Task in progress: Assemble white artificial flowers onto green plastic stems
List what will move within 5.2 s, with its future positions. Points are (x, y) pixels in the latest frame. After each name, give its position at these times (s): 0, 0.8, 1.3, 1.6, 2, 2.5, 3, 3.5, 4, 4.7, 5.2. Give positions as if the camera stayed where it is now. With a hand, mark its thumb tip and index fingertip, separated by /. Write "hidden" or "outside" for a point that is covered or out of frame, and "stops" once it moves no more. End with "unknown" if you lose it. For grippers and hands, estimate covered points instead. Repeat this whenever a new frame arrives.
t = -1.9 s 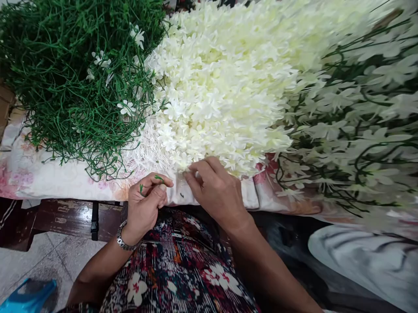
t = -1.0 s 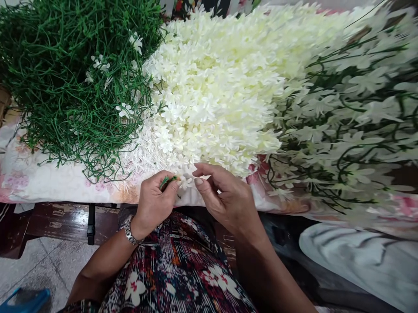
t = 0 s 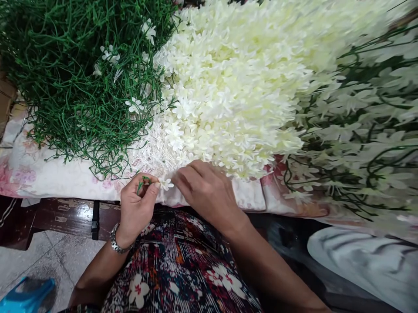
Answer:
green plastic stem: (142, 183) (156, 187) (160, 189) (158, 189) (156, 189) (160, 196) (164, 199) (173, 205) (179, 197) (173, 195) (176, 201)
white artificial flower: (166, 183) (182, 190) (186, 191) (186, 195) (180, 194) (181, 193) (192, 195) (193, 195) (193, 188) (185, 187) (188, 192)
left hand: (158, 182)/(158, 185) (177, 188)/(175, 190) (181, 190)/(181, 193) (184, 196)/(181, 194) (176, 193)/(174, 185) (174, 193)/(176, 191) (174, 194)/(182, 187) (174, 198)/(190, 189) (178, 193)/(189, 191) (177, 189)/(185, 190) (174, 195)/(183, 199)
right hand: (183, 177)/(184, 179) (190, 191)/(190, 190) (189, 192)/(189, 190) (188, 197)/(189, 195) (181, 204)/(183, 180) (183, 197)/(180, 193) (198, 195)/(196, 194) (200, 198)/(193, 195) (200, 190)/(195, 191) (189, 191)/(186, 189) (193, 193)/(188, 191)

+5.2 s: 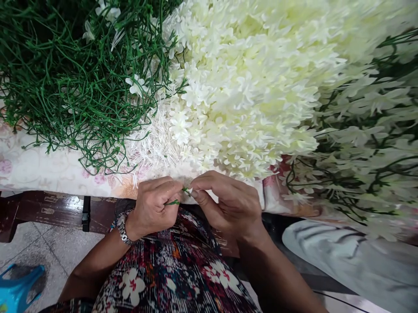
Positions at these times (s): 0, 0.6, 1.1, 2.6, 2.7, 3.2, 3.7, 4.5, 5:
green plastic stem: (176, 200) (172, 195) (172, 196) (171, 192) (169, 193) (169, 195) (170, 193) (161, 191) (164, 193)
white artificial flower: (190, 191) (192, 190) (192, 187) (183, 183) (184, 184) (186, 184) (184, 183) (184, 189) (184, 192)
left hand: (174, 194)/(184, 199) (175, 192)/(188, 193) (177, 192)/(187, 194) (174, 189)/(181, 192) (174, 189)/(183, 192) (174, 189)/(185, 191) (174, 188)/(184, 191) (176, 189)/(179, 196) (179, 194)/(178, 205)
right hand: (196, 192)/(191, 192) (193, 203)/(193, 191) (201, 196)/(197, 189) (189, 186)/(185, 186) (191, 187)/(186, 186) (196, 186)/(191, 188) (193, 186)/(190, 189) (199, 195)/(194, 188) (196, 199)/(192, 194)

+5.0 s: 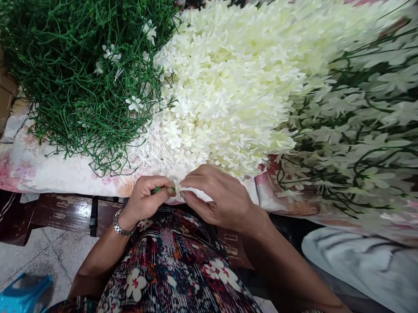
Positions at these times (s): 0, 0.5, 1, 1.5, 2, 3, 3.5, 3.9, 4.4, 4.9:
green plastic stem: (161, 190) (162, 188) (163, 187) (162, 187) (161, 195) (162, 189) (165, 197) (174, 202) (174, 195) (163, 198)
white artificial flower: (177, 188) (176, 186) (174, 183) (182, 187) (183, 183) (178, 181) (175, 215) (175, 218) (175, 221) (166, 224)
left hand: (173, 190)/(173, 200) (171, 189)/(172, 199) (171, 187)/(170, 199) (177, 186)/(176, 197) (170, 188)/(179, 184) (170, 184)/(179, 179) (165, 192)/(180, 173) (175, 203)/(190, 192) (171, 195)/(180, 194) (169, 195)/(171, 194)
right hand: (187, 193)/(182, 188) (184, 191)/(178, 191) (181, 188)/(176, 189) (194, 191)/(188, 185) (195, 188)/(192, 183) (183, 180)/(179, 181) (194, 198)/(187, 190) (188, 206)/(184, 205) (209, 169)/(208, 165) (203, 177)/(204, 179)

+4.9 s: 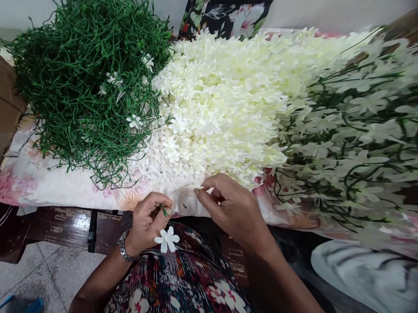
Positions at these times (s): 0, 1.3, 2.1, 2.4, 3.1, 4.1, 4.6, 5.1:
green plastic stem: (164, 211) (130, 202) (152, 207) (157, 210) (157, 208) (160, 208) (164, 204) (172, 207)
white artificial flower: (167, 239) (144, 217) (169, 227) (174, 230) (165, 237) (170, 234) (175, 228) (179, 228)
white artificial flower: (198, 189) (148, 193) (174, 199) (176, 200) (179, 202) (177, 203) (187, 199) (182, 203)
left hand: (169, 208)/(172, 208) (142, 194)/(144, 197) (169, 201)/(170, 200) (172, 204)/(175, 204) (170, 204)/(174, 198) (173, 204)/(173, 205) (168, 203)/(176, 197) (171, 207)/(176, 207)
right hand: (202, 190)/(204, 193) (161, 202)/(156, 199) (193, 214)/(195, 212) (181, 205)/(182, 204) (184, 205)/(185, 203) (175, 219)/(174, 191) (191, 201)/(190, 200) (188, 206)/(184, 205)

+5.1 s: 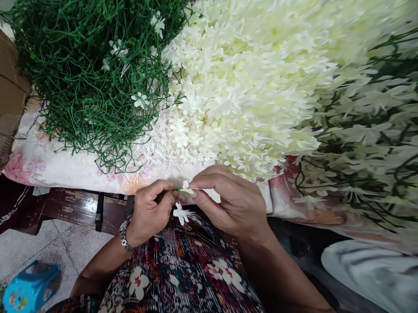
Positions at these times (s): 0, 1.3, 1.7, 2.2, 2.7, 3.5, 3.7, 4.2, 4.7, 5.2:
white artificial flower: (182, 213) (181, 205) (180, 205) (178, 209) (184, 212) (186, 214) (186, 212) (182, 210) (169, 208) (174, 207)
white artificial flower: (186, 189) (179, 186) (177, 185) (181, 189) (183, 189) (185, 190) (183, 191) (180, 188) stops
left hand: (174, 192)/(179, 193) (174, 189)/(176, 199) (172, 188)/(175, 197) (173, 188)/(179, 193) (175, 193)/(183, 194) (177, 193)/(184, 194) (177, 192)/(183, 193) (173, 190)/(179, 193) (173, 188)/(173, 199) (171, 189)/(172, 200)
right hand: (193, 192)/(188, 190) (184, 189)/(181, 191) (183, 190)/(178, 189) (192, 197)/(188, 181) (192, 194)/(184, 192) (191, 192)/(185, 194) (189, 192)/(183, 192) (186, 190)/(180, 192) (185, 194)/(180, 195) (183, 192)/(178, 193)

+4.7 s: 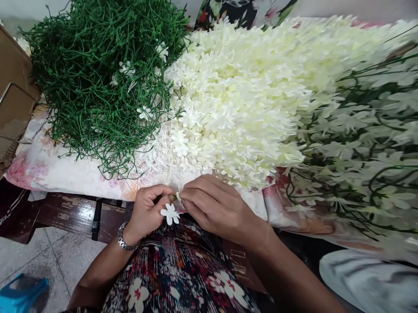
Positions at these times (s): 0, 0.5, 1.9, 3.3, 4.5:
white artificial flower: (170, 214) (175, 213) (165, 235) (160, 229) (182, 242)
white artificial flower: (178, 197) (178, 194) (176, 194) (175, 187) (184, 192)
left hand: (174, 194)/(174, 205) (172, 196)/(173, 206) (170, 193)/(175, 192) (172, 191)/(175, 194) (177, 192)/(181, 194)
right hand: (187, 200)/(181, 201) (184, 198)/(179, 199) (191, 202)/(185, 192) (183, 193)/(178, 191) (194, 199)/(192, 189)

